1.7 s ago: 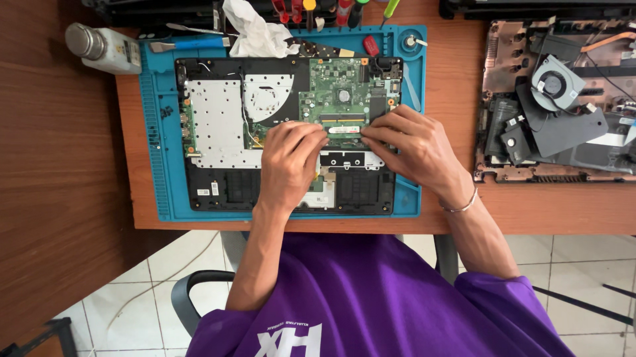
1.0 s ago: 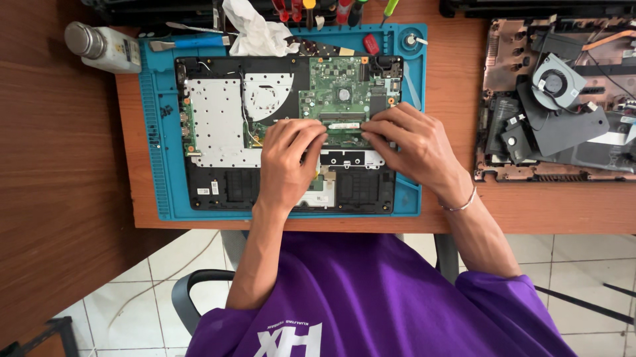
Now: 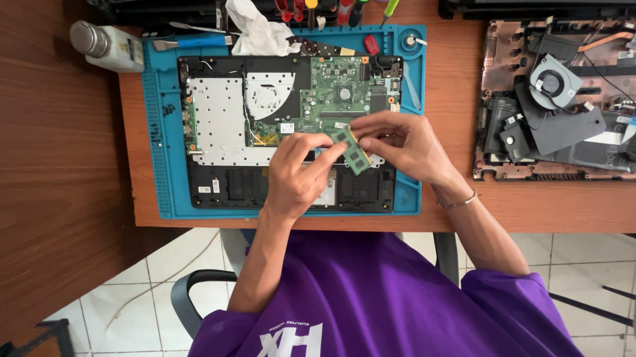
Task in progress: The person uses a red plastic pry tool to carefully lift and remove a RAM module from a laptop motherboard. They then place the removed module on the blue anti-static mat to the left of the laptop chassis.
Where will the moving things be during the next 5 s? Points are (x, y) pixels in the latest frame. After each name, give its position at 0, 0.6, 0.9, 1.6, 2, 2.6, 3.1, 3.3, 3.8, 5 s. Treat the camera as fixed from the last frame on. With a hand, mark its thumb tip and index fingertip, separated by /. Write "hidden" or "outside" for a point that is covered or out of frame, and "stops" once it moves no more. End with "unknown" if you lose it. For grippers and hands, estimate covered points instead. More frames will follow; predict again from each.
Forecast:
green RAM module: (351, 150) (343, 126) (342, 127) (343, 127) (343, 127) (344, 128) (351, 125) (353, 128) (341, 124) (343, 125)
left hand: (331, 154)/(342, 143) (331, 140)/(335, 130) (337, 139)/(337, 134) (333, 137)/(337, 130) (328, 138)/(334, 126) (329, 139)/(334, 129) (350, 148)/(348, 139) (339, 141)/(335, 125) (325, 134)/(328, 128) (331, 137)/(333, 132)
right hand: (363, 143)/(355, 125) (361, 143)/(368, 120) (363, 139)/(368, 120) (362, 137)/(366, 121) (364, 135)/(364, 123) (364, 133)/(363, 121) (372, 129)/(372, 115) (372, 131)/(377, 111) (362, 137)/(366, 114) (362, 138)/(364, 118)

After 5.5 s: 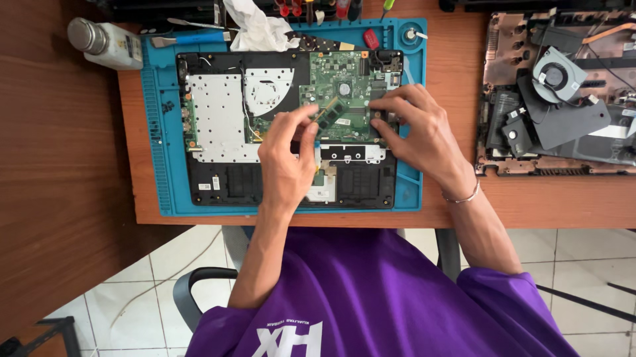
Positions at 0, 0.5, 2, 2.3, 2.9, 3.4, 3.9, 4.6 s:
green RAM module: (328, 115) (349, 128) (343, 124) (343, 124) (342, 124) (330, 122) (343, 126) (341, 127)
left hand: (315, 124)/(316, 107) (339, 139)/(329, 118) (322, 135)/(324, 131) (318, 134)/(322, 129) (325, 139)/(323, 131) (309, 134)/(307, 127) (322, 144)/(324, 136) (338, 157)/(332, 132)
right hand: (375, 123)/(373, 104) (362, 134)/(362, 108) (366, 138)/(365, 125) (371, 132)/(375, 109) (360, 136)/(367, 107) (364, 125)/(367, 109) (368, 126)/(366, 108) (367, 128)/(362, 115)

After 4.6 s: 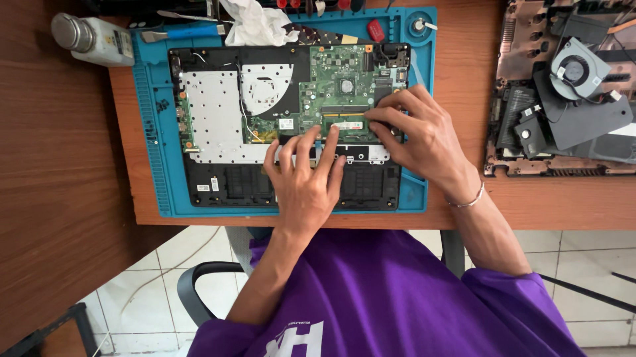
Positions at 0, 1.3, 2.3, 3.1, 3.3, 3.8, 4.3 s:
left hand: (342, 157)/(336, 130) (335, 157)/(334, 130) (333, 135)/(331, 114) stops
right hand: (373, 127)/(368, 113) (361, 135)/(364, 103) stops

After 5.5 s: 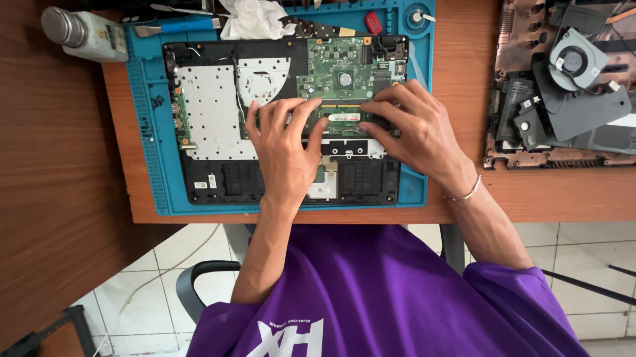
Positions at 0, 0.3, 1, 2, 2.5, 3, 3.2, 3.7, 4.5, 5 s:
left hand: (325, 121)/(318, 101) (321, 119)/(318, 101) (334, 126)/(324, 112) (336, 126)/(320, 108) (335, 125)/(320, 108) (336, 125)/(323, 108) (335, 123)/(325, 109) (337, 125)/(326, 108) (336, 132)/(330, 111) (335, 132)/(328, 111)
right hand: (364, 126)/(366, 107) (365, 126)/(368, 101) (370, 123)/(372, 95) (367, 124)/(368, 94) (363, 124)/(364, 96) (367, 127)/(362, 100) (382, 125)/(366, 103) (366, 130)/(366, 104) (369, 130)/(369, 114) (369, 132)/(366, 108)

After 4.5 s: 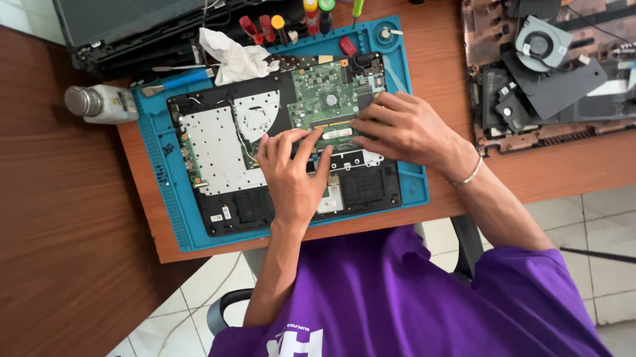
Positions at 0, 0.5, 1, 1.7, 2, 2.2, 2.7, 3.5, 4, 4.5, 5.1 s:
left hand: (329, 148)/(320, 130) (329, 148)/(318, 130) (328, 145)/(314, 131) (326, 147)/(315, 133) (329, 146)/(323, 129) (332, 141)/(326, 126) (327, 147)/(326, 134) (328, 148)/(323, 138) (323, 143)/(323, 132) (329, 156)/(326, 146) (326, 159)/(325, 142)

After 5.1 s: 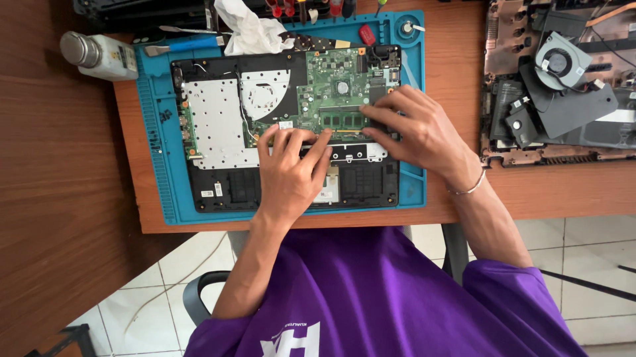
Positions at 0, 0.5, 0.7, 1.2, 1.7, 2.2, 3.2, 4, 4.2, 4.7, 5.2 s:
green RAM module: (342, 122) (342, 122) (342, 121) (343, 121) (342, 121) (342, 122) (342, 125) (319, 124) (289, 130) (189, 152) (141, 149)
left hand: (328, 149)/(329, 131) (328, 151)/(329, 132) (334, 154)/(337, 133) (344, 160)/(342, 134) (349, 164)/(343, 135) (345, 164)/(336, 135) (323, 155)/(323, 140) (303, 129)/(298, 104) (273, 134)/(268, 113) (177, 171)/(169, 166) (137, 169)/(132, 166)
right hand: (365, 131)/(363, 109) (369, 124)/(366, 101) (368, 123)/(365, 100) (365, 122)/(363, 101) (364, 129)/(357, 115) (364, 130)/(358, 114) (365, 138)/(363, 112) (364, 139)/(359, 110) (362, 141)/(358, 123) (349, 140)/(354, 135) (345, 131)/(349, 132)

